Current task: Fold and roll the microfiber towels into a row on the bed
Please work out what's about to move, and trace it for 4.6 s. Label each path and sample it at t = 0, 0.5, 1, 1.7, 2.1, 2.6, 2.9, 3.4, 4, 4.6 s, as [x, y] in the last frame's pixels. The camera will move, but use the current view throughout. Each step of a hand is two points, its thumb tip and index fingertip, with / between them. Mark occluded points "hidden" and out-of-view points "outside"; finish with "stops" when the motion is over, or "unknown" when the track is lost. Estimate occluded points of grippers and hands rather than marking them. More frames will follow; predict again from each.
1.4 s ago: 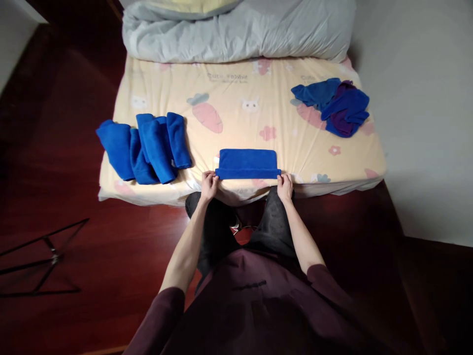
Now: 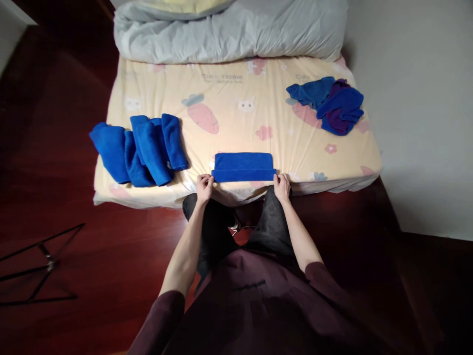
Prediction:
left hand: [213, 175]/[213, 180] [212, 175]/[212, 180] [210, 178]/[211, 176] [237, 186]/[244, 174] [227, 182]/[236, 169] [217, 172]/[213, 167] [215, 172]/[212, 169] [214, 169]/[209, 171] [214, 169]/[209, 174] [215, 170]/[212, 175]
right hand: [275, 174]/[275, 180] [275, 174]/[275, 180] [277, 176]/[276, 174] [262, 181]/[262, 169] [273, 180]/[270, 168] [273, 175]/[272, 170] [274, 173]/[273, 175] stops

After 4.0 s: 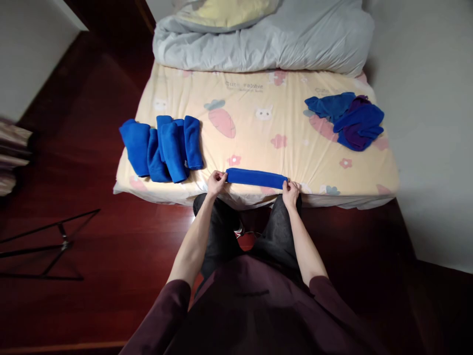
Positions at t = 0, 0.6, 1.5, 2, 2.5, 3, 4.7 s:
blue microfiber towel: [256, 177] [256, 177] [258, 173] [259, 174] [246, 159] [210, 148] [189, 142]
left hand: [227, 172]/[222, 177] [228, 173]/[224, 177] [256, 186]/[255, 188] [249, 170]/[244, 173] [237, 161]/[232, 152] [188, 151]/[184, 145] [167, 135]/[150, 125]
right hand: [285, 181]/[284, 188] [282, 181]/[284, 188] [271, 180]/[268, 168] [271, 184]/[268, 175] [255, 180]/[253, 173] [206, 178]/[208, 173] [174, 170]/[189, 148]

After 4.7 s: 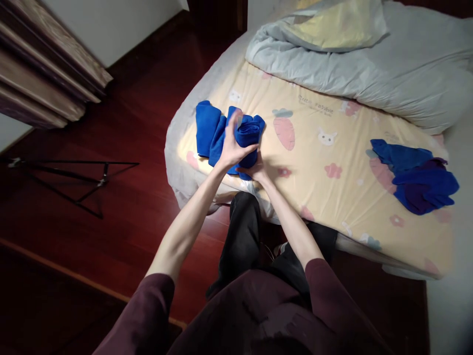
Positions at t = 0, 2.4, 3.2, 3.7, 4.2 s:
blue microfiber towel: [249, 140] [239, 143] stops
blue microfiber towel: [427, 184] [439, 190] outside outside [265, 270]
right hand: [237, 165]/[253, 148] [429, 199]/[435, 196] unknown

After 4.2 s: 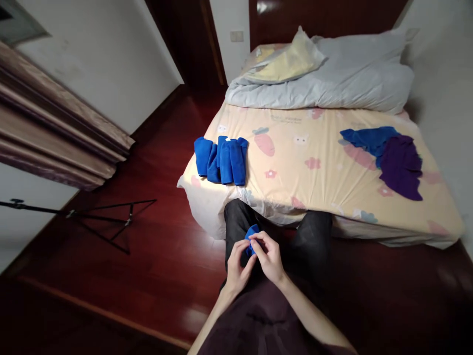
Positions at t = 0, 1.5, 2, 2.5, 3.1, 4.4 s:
blue microfiber towel: [253, 238] [222, 237] [195, 237] [257, 222] [311, 216] [310, 173]
right hand: [251, 240]/[247, 241] [274, 272]/[277, 271] [294, 249]/[290, 254] [367, 218]/[367, 222] [471, 238]/[459, 231] [374, 213]/[366, 206]

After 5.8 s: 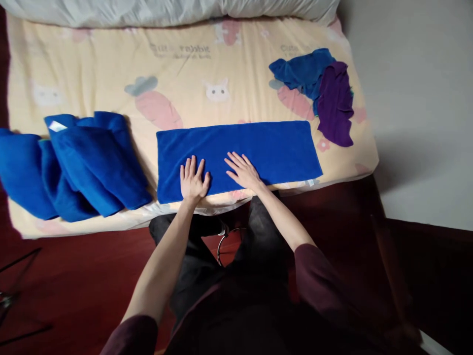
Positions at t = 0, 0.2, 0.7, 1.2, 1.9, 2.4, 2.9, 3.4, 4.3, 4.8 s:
left hand: [208, 176]/[203, 160] [207, 174]/[202, 159] [206, 175]/[201, 159] [206, 173]/[201, 159] [196, 174]/[193, 160] [187, 172]/[181, 159] [264, 167]/[268, 159] [220, 153]/[223, 142] [194, 177]/[188, 165] [194, 179]/[189, 165]
right hand: [228, 172]/[224, 160] [254, 163]/[252, 150] [296, 150]/[297, 140] [295, 147]/[304, 136] [248, 167]/[253, 156] [248, 167]/[252, 157] [249, 166]/[250, 154] [248, 167]/[252, 157] [248, 167]/[251, 156] [228, 180]/[223, 171]

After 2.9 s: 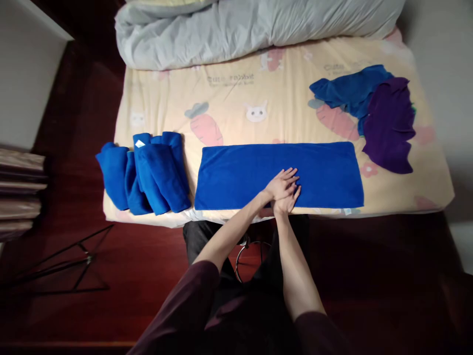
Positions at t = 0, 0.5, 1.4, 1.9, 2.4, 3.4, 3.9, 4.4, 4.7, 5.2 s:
left hand: [294, 187]/[300, 179] [252, 169]/[257, 158] [226, 189]/[223, 177] [226, 191]/[224, 178] [225, 192]/[224, 177] [225, 192]/[223, 178] [226, 192]/[223, 177] [231, 189]/[226, 176] [281, 177]/[281, 163] [224, 155]/[217, 144]
right hand: [278, 184]/[281, 172] [278, 186]/[283, 175] [277, 186]/[282, 175] [256, 197]/[253, 187] [253, 178]/[247, 169] [337, 142]/[336, 135] [336, 162]/[341, 150] [350, 190]/[355, 179] [299, 172]/[299, 158] [304, 155]/[307, 143]

